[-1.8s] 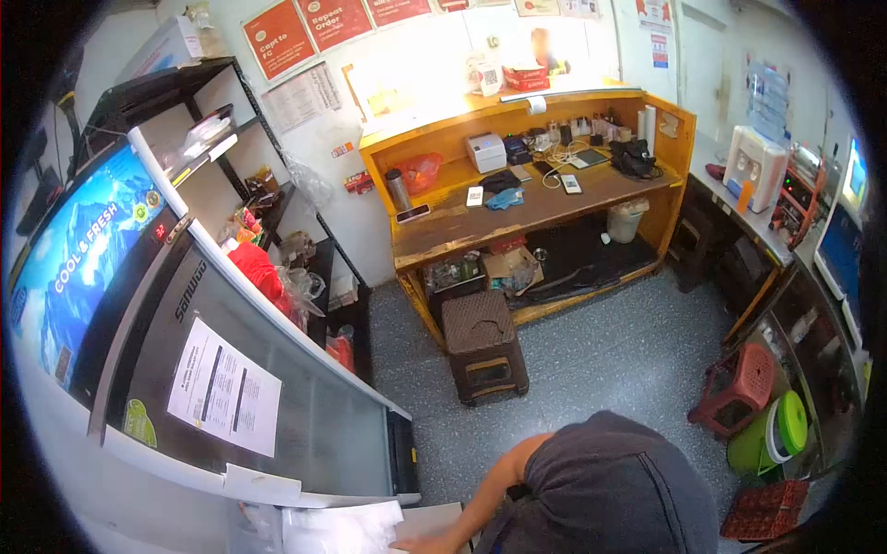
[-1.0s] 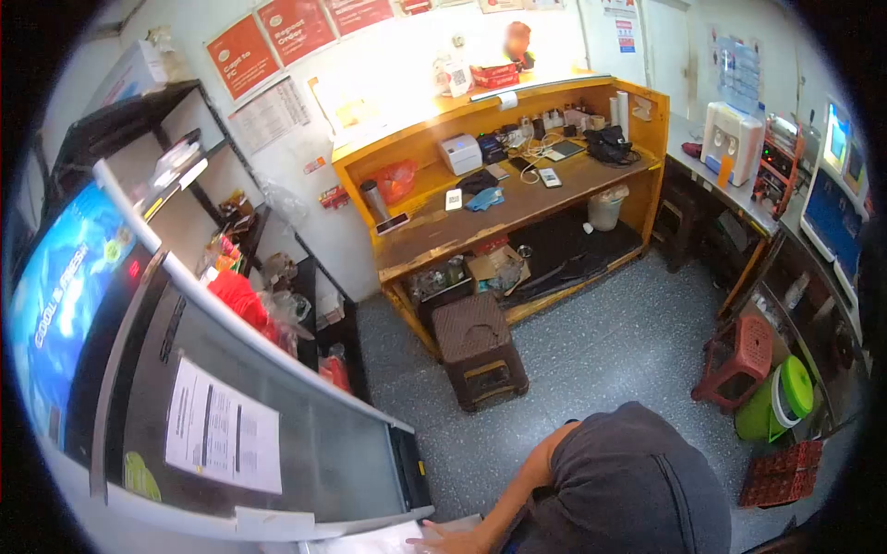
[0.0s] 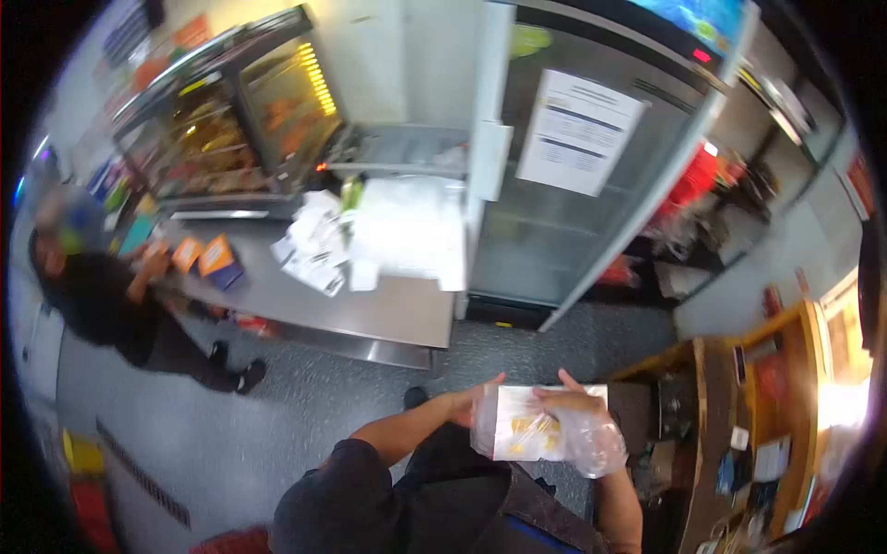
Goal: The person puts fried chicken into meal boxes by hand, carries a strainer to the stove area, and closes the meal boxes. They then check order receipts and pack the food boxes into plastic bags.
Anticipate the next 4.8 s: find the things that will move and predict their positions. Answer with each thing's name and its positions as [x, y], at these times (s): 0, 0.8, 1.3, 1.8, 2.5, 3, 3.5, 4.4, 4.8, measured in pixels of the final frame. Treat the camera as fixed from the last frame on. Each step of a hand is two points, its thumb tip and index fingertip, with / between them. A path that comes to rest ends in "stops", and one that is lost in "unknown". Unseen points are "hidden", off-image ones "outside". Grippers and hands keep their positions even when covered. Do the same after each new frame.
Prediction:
white and yellow meal box in clear plastic bag: [543, 422] [342, 235] [384, 286] [392, 266] [384, 257] [389, 258] [392, 266] [388, 281] [386, 282]
small white sachet: hidden hidden hidden hidden hidden [421, 140] [404, 181] hidden hidden
left hand: [498, 377]/[518, 398] [331, 282]/[291, 266] [384, 277]/[375, 269] [379, 273]/[380, 264] [379, 270]/[382, 257] [381, 270]/[378, 254] [384, 272]/[383, 257] [381, 269]/[376, 264] [382, 261]/[378, 260]
right hand: [540, 425]/[534, 412] [384, 198]/[380, 195] [387, 272]/[387, 265] [411, 187]/[409, 184] [416, 163]/[420, 165] [420, 133]/[421, 133] [395, 176]/[395, 173] [393, 270]/[394, 268] [386, 271]/[387, 267]

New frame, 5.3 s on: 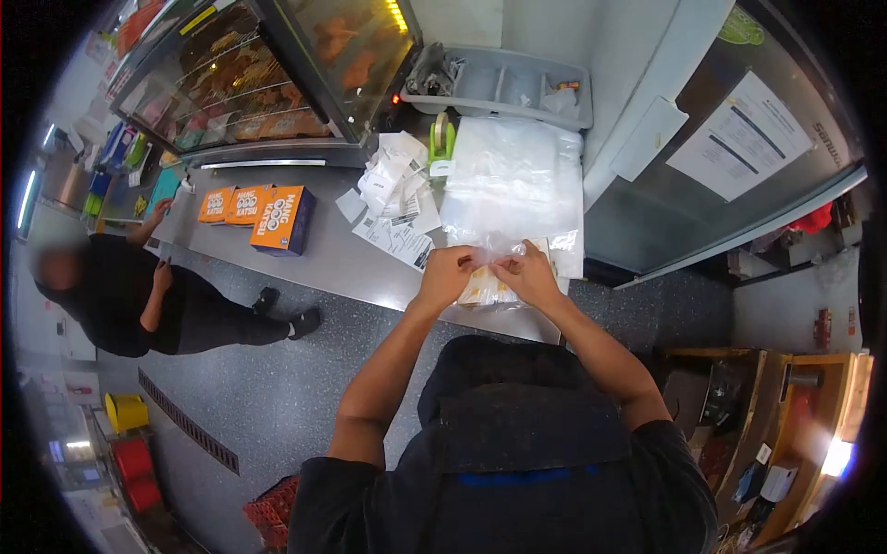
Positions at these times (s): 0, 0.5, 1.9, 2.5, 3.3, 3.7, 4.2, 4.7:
order receipt with black header: hidden hidden hidden hidden [402, 202] [382, 205] [466, 273] [532, 344]
small white paper slip: hidden hidden hidden [418, 144] [409, 141] [475, 115] [518, 210] [549, 300]
left hand: [478, 264]/[479, 255] [474, 263]/[477, 249] [403, 260]/[409, 230] [401, 251]/[406, 232] [387, 209]/[385, 162] [370, 204]/[376, 194] [457, 231]/[463, 225] [521, 305]/[523, 319]
right hand: [493, 268]/[499, 263] [493, 270]/[504, 266] [406, 142]/[397, 134] [422, 139]/[409, 138] [408, 139]/[408, 136] [474, 125]/[471, 108] [520, 210]/[487, 164] [544, 314]/[527, 267]

